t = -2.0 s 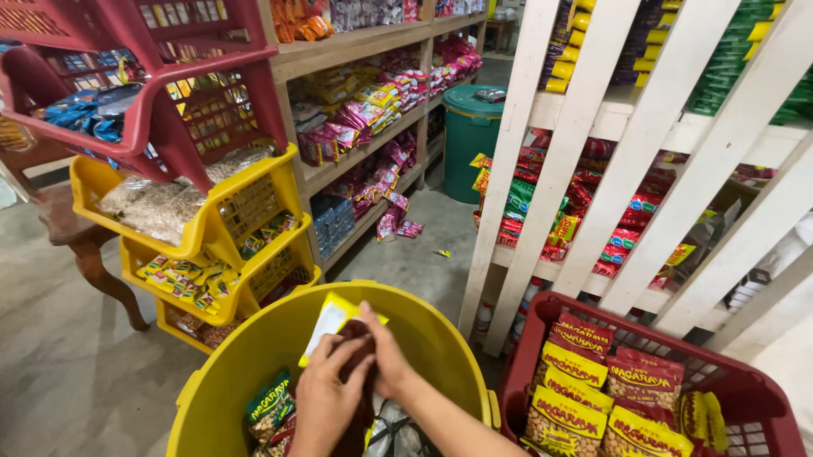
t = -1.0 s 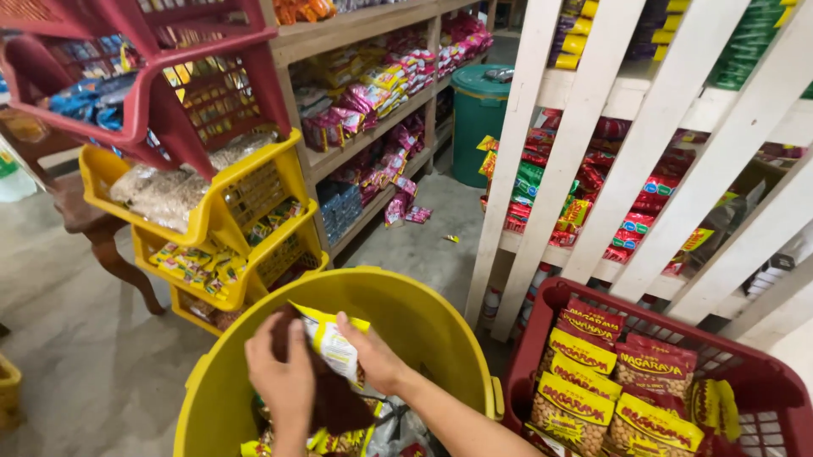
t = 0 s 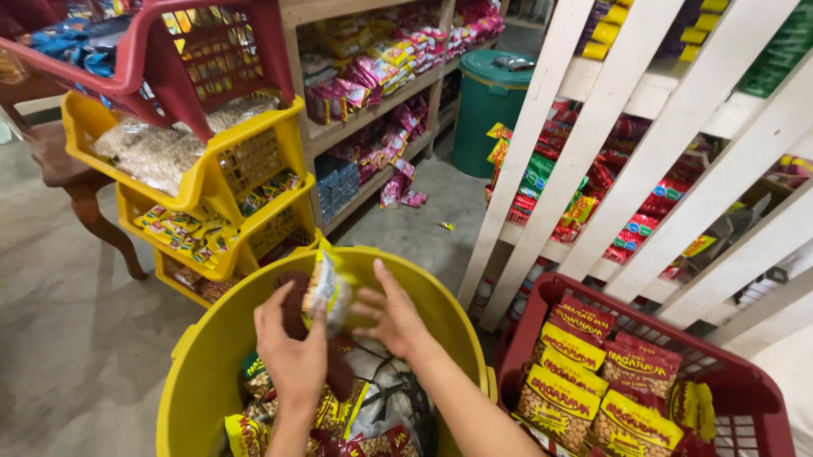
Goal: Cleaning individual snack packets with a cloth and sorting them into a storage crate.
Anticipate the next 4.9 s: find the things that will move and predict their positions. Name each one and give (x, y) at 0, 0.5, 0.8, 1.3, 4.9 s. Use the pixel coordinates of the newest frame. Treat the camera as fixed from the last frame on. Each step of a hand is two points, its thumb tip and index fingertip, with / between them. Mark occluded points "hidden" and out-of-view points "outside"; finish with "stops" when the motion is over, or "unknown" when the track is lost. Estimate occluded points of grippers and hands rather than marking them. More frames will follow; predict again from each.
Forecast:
brown cloth: (309, 324) (357, 360) (377, 323) (346, 305) hidden
yellow Nagaraya snack packet: (327, 289) (363, 287) (359, 282) (359, 287) (605, 405)
left hand: (320, 307)/(291, 283) (341, 326)/(341, 302) (377, 348)/(383, 319) (351, 328)/(348, 296) unknown
right hand: (382, 267)/(368, 274) (389, 262)/(343, 268) (393, 263)/(348, 271) (365, 280)/(341, 280) (611, 297)/(633, 281)

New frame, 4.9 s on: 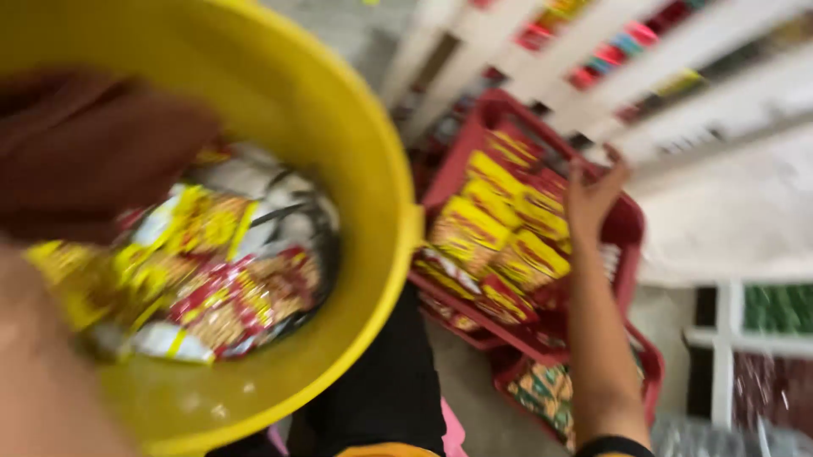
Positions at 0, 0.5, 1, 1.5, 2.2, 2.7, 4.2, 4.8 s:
brown cloth: hidden outside outside (153, 117) (143, 156) (131, 180) (111, 102) (164, 157)
yellow Nagaraya snack packet: hidden hidden (241, 162) (212, 123) (195, 90) (178, 128) (208, 105) (210, 111)
right hand: (571, 163)/(604, 149) (222, 217)/(208, 185) (230, 150)/(231, 137) (243, 92)/(176, 105) (264, 55)/(165, 55) (178, 116)/(136, 93) (249, 67)/(173, 69) (258, 63)/(177, 57)

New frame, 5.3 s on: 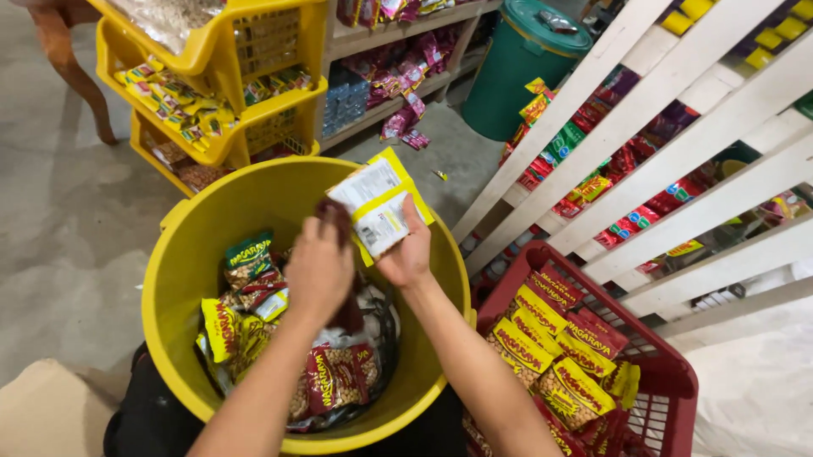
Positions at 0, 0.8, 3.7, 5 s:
brown cloth: (338, 241) (340, 271) hidden (346, 201)
yellow Nagaraya snack packet: (379, 204) (358, 231) hidden (559, 407)
left hand: (353, 250)/(336, 215) (356, 225)/(343, 195) unknown
right hand: (411, 195)/(376, 182) (411, 204)/(344, 191) (496, 286)/(509, 271) (371, 180)/(327, 183)

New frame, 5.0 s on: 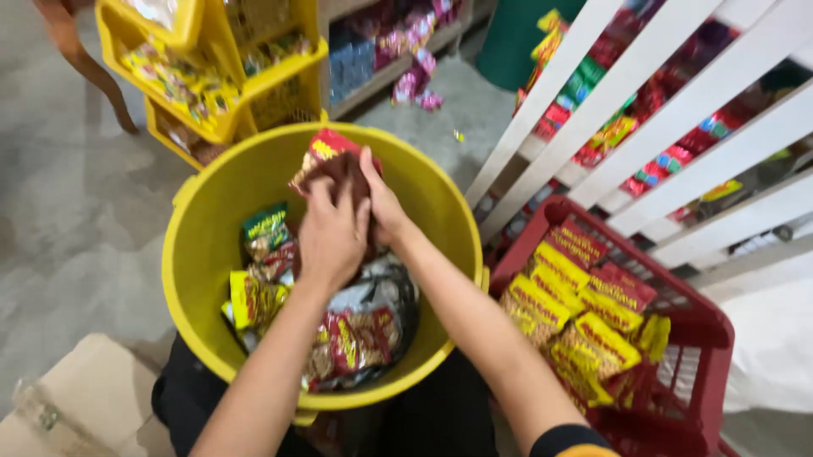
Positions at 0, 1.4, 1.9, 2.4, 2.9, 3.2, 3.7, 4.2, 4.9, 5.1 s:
brown cloth: (343, 178) (383, 185) (385, 190) (349, 168) (300, 207) (281, 196) (353, 182) (306, 192) (325, 251) (308, 226)
dark red Nagaraya snack packet: (328, 157) (370, 153) (385, 146) (353, 151) (350, 183) (369, 185) (347, 157) (364, 178) (366, 164) (378, 163)
left hand: (350, 192)/(331, 165) (382, 210)/(387, 177) (380, 218)/(376, 194) (345, 174)/(327, 153) (261, 158)/(286, 160) (239, 142)/(278, 141) (364, 199)/(350, 162) (353, 191)/(338, 145) (322, 188)/(311, 186) (302, 169)/(288, 166)
right hand: (368, 154)/(323, 160) (414, 148)/(376, 143) (429, 142)/(383, 137) (381, 158)/(347, 154) (394, 149)/(357, 154) (411, 139)/(359, 148) (365, 175)/(354, 156) (400, 150)/(353, 156) (424, 143)/(371, 125) (447, 134)/(383, 109)

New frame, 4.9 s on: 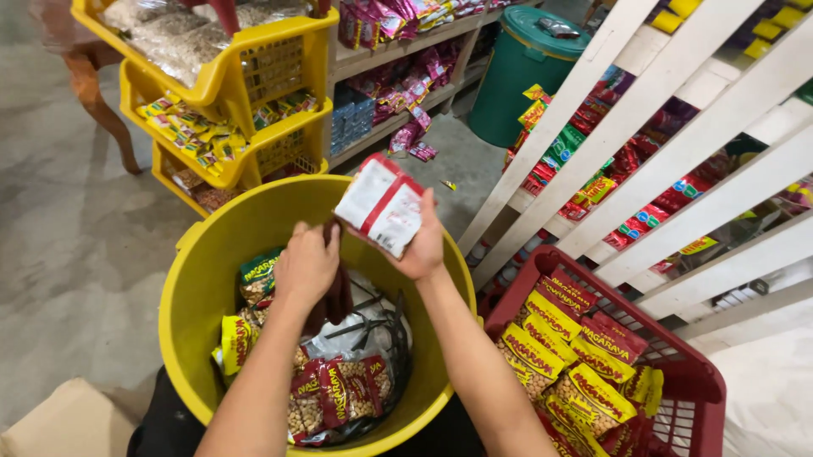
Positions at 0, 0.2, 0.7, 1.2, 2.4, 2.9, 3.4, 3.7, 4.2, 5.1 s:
brown cloth: (333, 286) (320, 261) (366, 277) (362, 252) hidden hidden hidden (282, 204) (265, 219) (296, 228)
dark red Nagaraya snack packet: (381, 206) (391, 206) (361, 226) (391, 208) outside (621, 408) (581, 403) (587, 405) (598, 408) (598, 408)
left hand: (334, 225)/(323, 224) (318, 207)/(305, 204) (358, 234)/(368, 204) (358, 229)/(367, 205) unknown
right hand: (432, 187)/(383, 170) (454, 181)/(396, 157) (401, 193)/(353, 178) (415, 192)/(378, 186) outside/(690, 449) (619, 396)/(612, 387) (560, 382)/(567, 375) (464, 305)/(467, 289) (292, 306)/(294, 297) (324, 294)/(328, 295)

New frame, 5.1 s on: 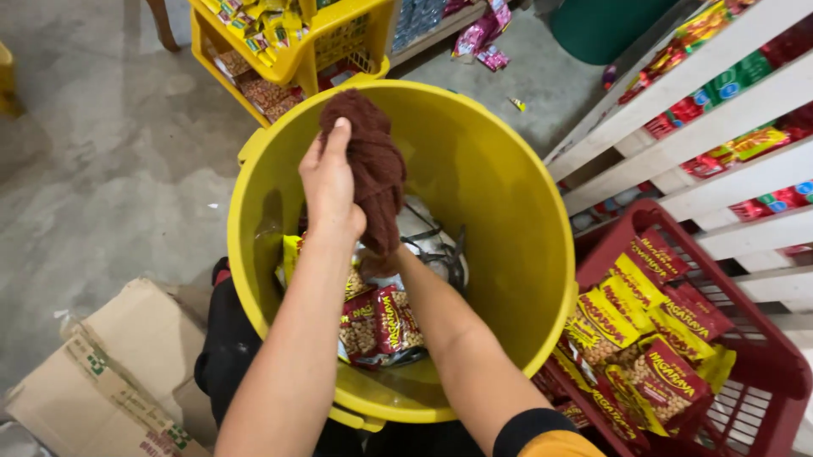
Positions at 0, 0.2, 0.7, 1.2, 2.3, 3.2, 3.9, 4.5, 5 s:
brown cloth: (372, 165) (376, 173) (387, 180) (452, 148) (431, 196) (360, 142) (479, 165) (412, 230) (466, 242)
yellow Nagaraya snack packet: hidden hidden (432, 188) (459, 181) (489, 146) (462, 154) (448, 130) (467, 185) (488, 144)
left hand: (340, 121)/(346, 112) (343, 124)/(349, 114) (386, 142)/(377, 128) (449, 163)/(456, 140) (432, 147)/(423, 137) (382, 132)/(373, 134) (498, 196)/(509, 146) (443, 183)/(436, 151) (500, 234)/(507, 203)
right hand: (374, 228)/(377, 228) (380, 217)/(380, 220) (453, 159)/(433, 146) (495, 137)/(446, 136) (527, 134)/(489, 119) (499, 145)/(458, 135) (503, 157)/(468, 132) (495, 147)/(486, 142) (538, 139)/(481, 135)

